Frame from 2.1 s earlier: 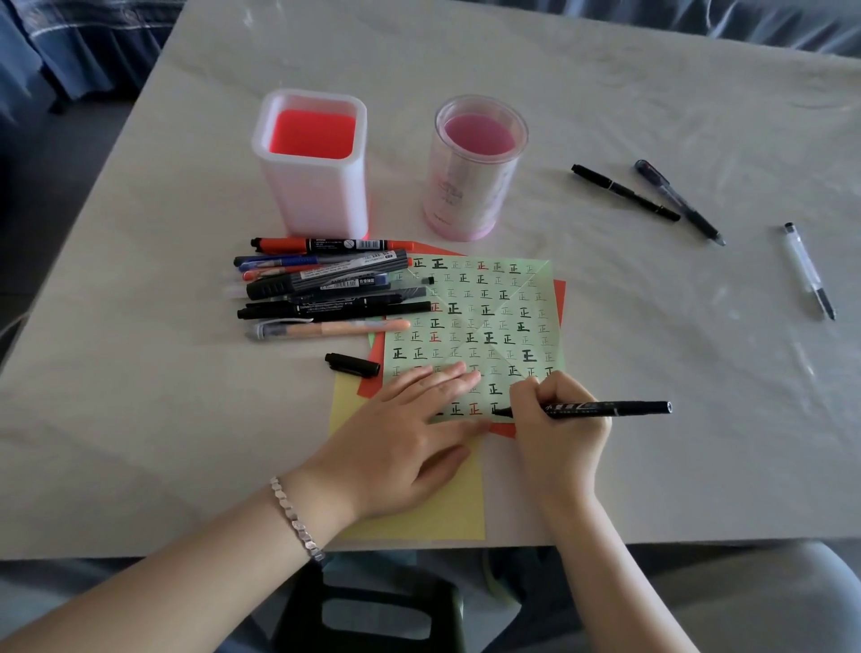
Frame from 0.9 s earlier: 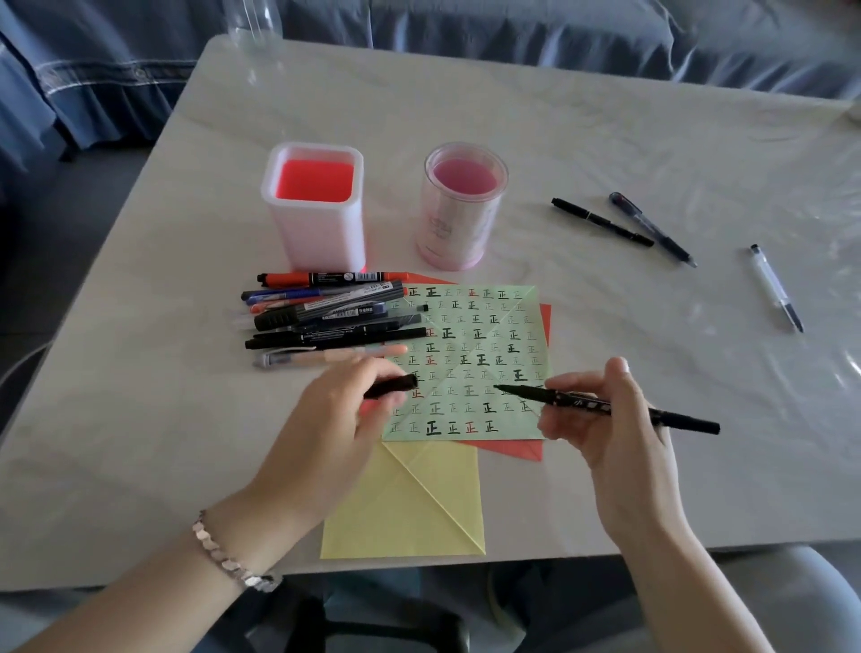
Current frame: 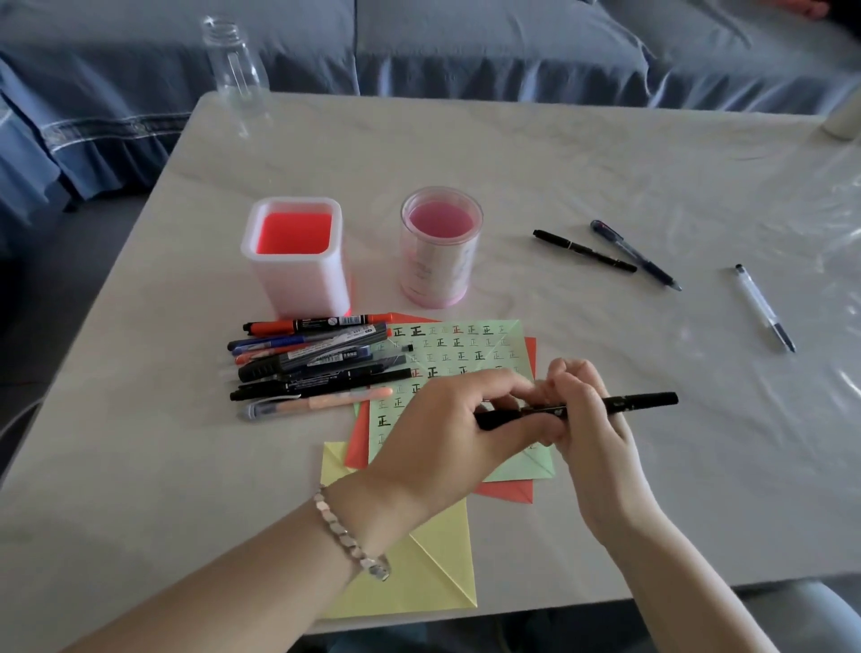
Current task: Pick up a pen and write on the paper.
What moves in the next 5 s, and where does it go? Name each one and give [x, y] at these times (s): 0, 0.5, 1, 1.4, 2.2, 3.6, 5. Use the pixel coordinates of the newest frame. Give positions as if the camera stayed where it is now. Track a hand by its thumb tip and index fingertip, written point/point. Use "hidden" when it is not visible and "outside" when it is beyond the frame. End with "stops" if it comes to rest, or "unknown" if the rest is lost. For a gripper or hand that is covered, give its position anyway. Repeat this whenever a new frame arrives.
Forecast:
black twin-tip marker: [579, 409] [498, 331] [411, 348] [306, 328] [297, 331] stops
black twin-tip marker: [585, 250] [585, 250] [580, 272] [537, 357] [545, 421] [597, 449] [578, 461]
black marker cap: hidden hidden hidden hidden [484, 438] [346, 435] [346, 435]
left hand: [568, 425]/[561, 417] [491, 339]/[492, 348] [405, 351]/[410, 340] [283, 342]/[293, 325] [489, 444]/[488, 449] [471, 515]/[491, 487] [472, 508]/[490, 485]
right hand: [554, 385]/[545, 399] [550, 356]/[551, 307] [588, 278]/[590, 272] [548, 366]/[544, 361] [476, 392]/[507, 438] [538, 409]/[556, 465] [524, 435]/[537, 475]

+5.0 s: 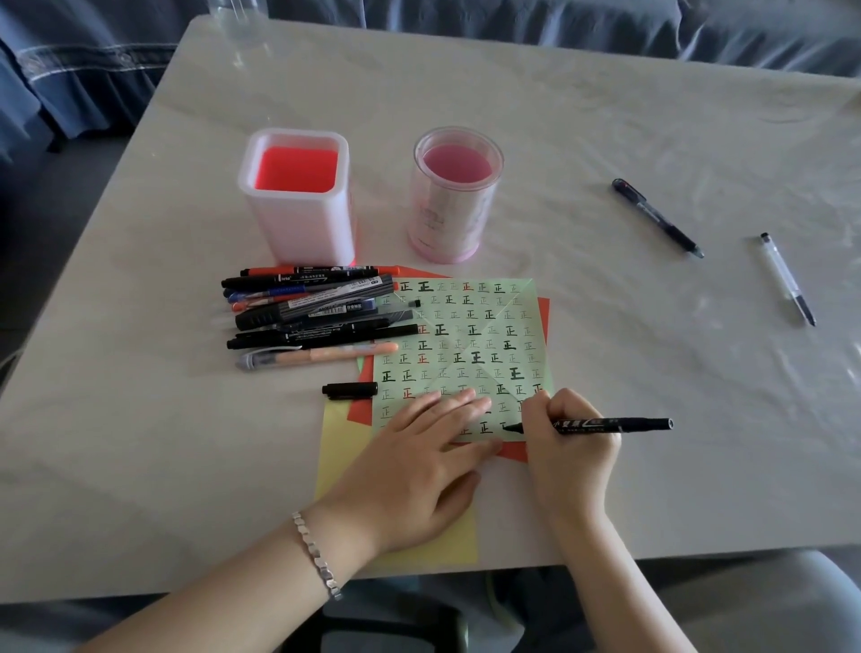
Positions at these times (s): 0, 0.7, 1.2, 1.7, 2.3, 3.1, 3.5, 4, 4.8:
black twin-tip marker: [592, 425] [592, 426] [601, 427] [652, 435] [608, 420] [605, 404] [481, 353] [330, 326] [330, 326]
black marker cap: [350, 390] [350, 390] [350, 390] [378, 393] [423, 397] [516, 412] hidden hidden hidden
left hand: [478, 468]/[496, 447] [476, 468]/[496, 444] [477, 468]/[497, 444] [402, 407]/[414, 371] [441, 401]/[443, 397] [529, 411]/[495, 412] [458, 353]/[452, 354] [455, 336]/[461, 310] [523, 392]/[516, 358]
right hand: [536, 397]/[548, 438] [534, 395]/[548, 440] [546, 405]/[561, 444] [582, 385]/[585, 426] [631, 371]/[546, 394] [568, 352]/[539, 408] [478, 355]/[468, 361] [521, 366]/[520, 364] [799, 307]/[787, 292]

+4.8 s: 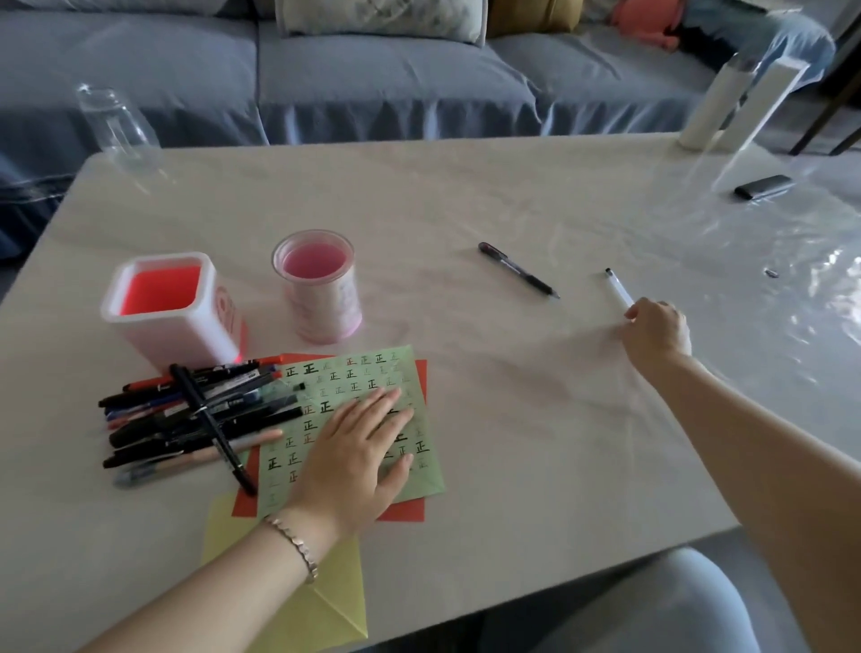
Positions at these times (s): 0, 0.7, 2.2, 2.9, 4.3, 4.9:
white gel pen with black tip: [630, 302] [583, 332] [472, 467] [474, 469] [503, 458] [350, 423]
left hand: [408, 453]/[406, 420] [405, 449]/[406, 414] [387, 541]/[401, 507] [386, 540]/[402, 506] [382, 535]/[398, 507] [346, 433]/[356, 429]
right hand: [640, 328]/[632, 317] [542, 352]/[545, 352] [426, 446]/[435, 493] [427, 454]/[442, 496] [448, 420]/[444, 464] [357, 425]/[335, 371]

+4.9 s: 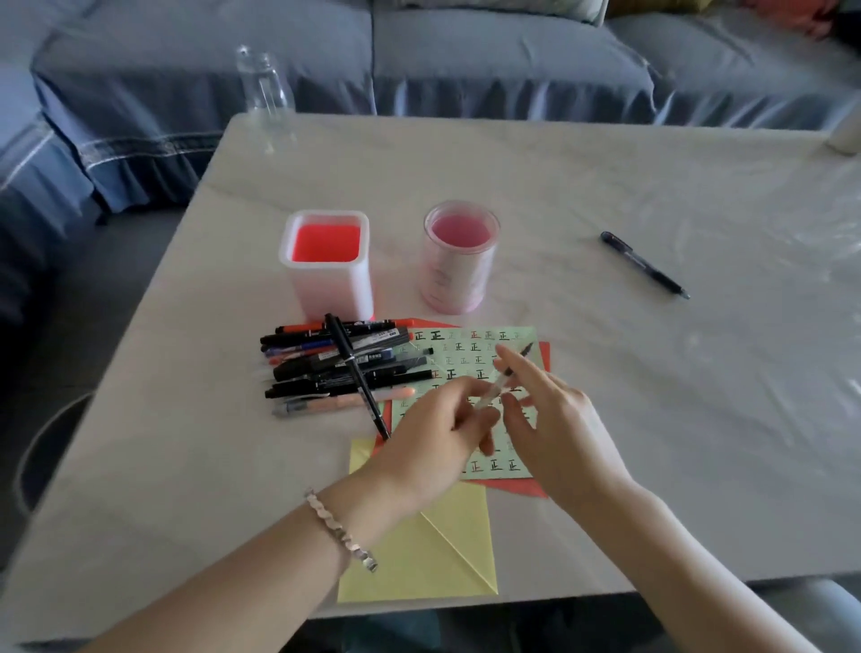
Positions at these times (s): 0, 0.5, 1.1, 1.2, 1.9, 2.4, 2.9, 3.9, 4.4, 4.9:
black twin-tip marker: [358, 377] [358, 377] [358, 377] [358, 377] [358, 377] [359, 375] [354, 367] [334, 382] stops
white gel pen with black tip: [495, 388] [440, 325] [344, 322] [306, 329] [343, 320] [317, 339] stops
dark blue gel pen: [644, 264] [649, 262] [605, 281] [580, 296] [537, 364] [535, 368] [525, 395] [641, 421] [697, 445] [659, 444]
left hand: [497, 396]/[504, 395] [428, 338]/[442, 319] [337, 326]/[347, 318] [282, 325]/[292, 324] [322, 328]/[342, 314] [341, 375]/[344, 363] [338, 389]/[354, 370] [462, 467]/[474, 433] [438, 452]/[481, 420] [526, 500]/[538, 479]
right hand: [501, 391]/[486, 336] [657, 292]/[652, 270] [611, 302]/[619, 304] [579, 329]/[587, 325] [524, 388]/[540, 407] [518, 356]/[517, 404] [564, 296]/[528, 363] [614, 362]/[639, 408] [609, 419]/[633, 435] [581, 406]/[588, 456]

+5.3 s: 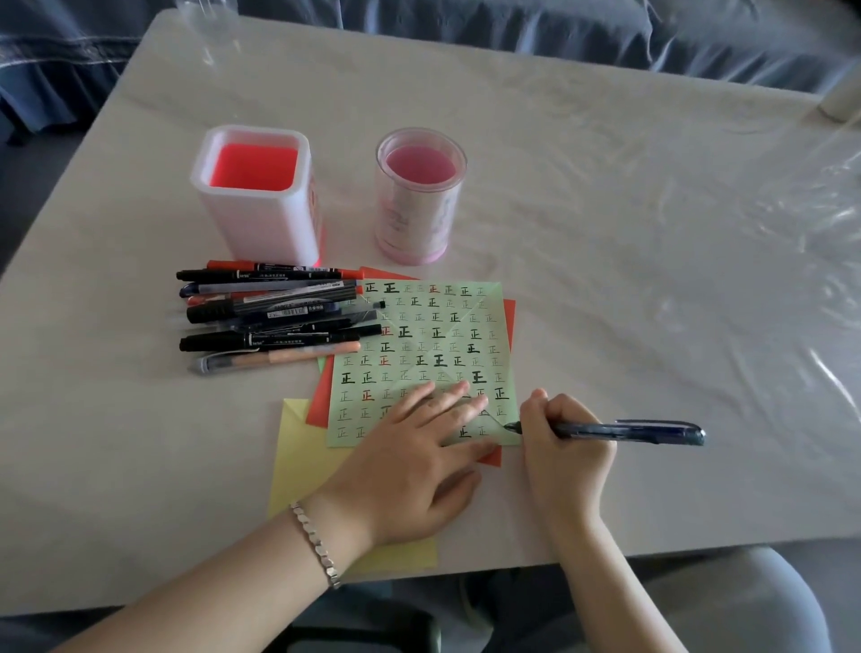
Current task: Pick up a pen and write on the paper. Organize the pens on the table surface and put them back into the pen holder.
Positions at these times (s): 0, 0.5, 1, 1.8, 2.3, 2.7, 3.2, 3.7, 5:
dark blue gel pen: [605, 431] [598, 430] [602, 426] [600, 424] [635, 424] [632, 398] [598, 432] [568, 411] [415, 164]
bunch of thick black markers: [270, 303] [270, 303] [270, 303] [270, 303] [270, 303] [270, 303] [270, 303] [270, 303] [236, 311]
left hand: [477, 469]/[486, 449] [478, 468]/[486, 451] [478, 467]/[486, 450] [477, 464]/[488, 448] [472, 462]/[486, 447] [471, 458]/[487, 444] [472, 455]/[490, 444] [463, 442]/[481, 429] [241, 364]/[219, 302]
right hand: [536, 392]/[544, 442] [528, 394]/[534, 441] [532, 401]/[541, 445] [526, 398]/[538, 444] [578, 365]/[543, 398] [642, 319]/[589, 303] [606, 332]/[557, 348] [554, 345]/[524, 327] [262, 326]/[242, 254]

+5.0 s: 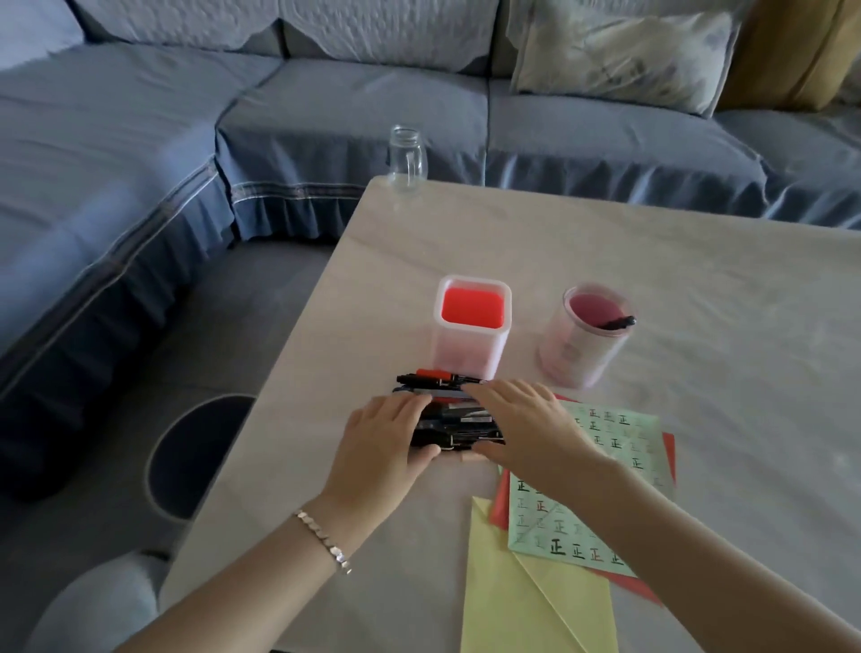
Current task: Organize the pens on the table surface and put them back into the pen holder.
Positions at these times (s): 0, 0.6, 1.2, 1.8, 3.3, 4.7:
black twin-tip marker: [472, 440] [472, 440] [472, 440] [457, 439] [499, 422] [461, 290]
bunch of thick black markers: [451, 417] [490, 384] [442, 246] [457, 301] stops
black twin-tip marker: [481, 444] [481, 444] [481, 444] [470, 447] [638, 272] [509, 288]
peach pen with clear cap: [457, 456] [457, 456] [457, 456] [457, 456] [561, 371] hidden
left hand: [432, 458]/[426, 404] [459, 383]/[448, 359] [468, 223]/[457, 220] [436, 353]/[441, 321] [556, 368]/[565, 386] [480, 326]/[477, 279]
right hand: [467, 432]/[457, 372] [488, 413]/[492, 420] [515, 440]/[506, 403] [499, 503]/[487, 470] [597, 303]/[592, 334] [484, 305]/[489, 299]

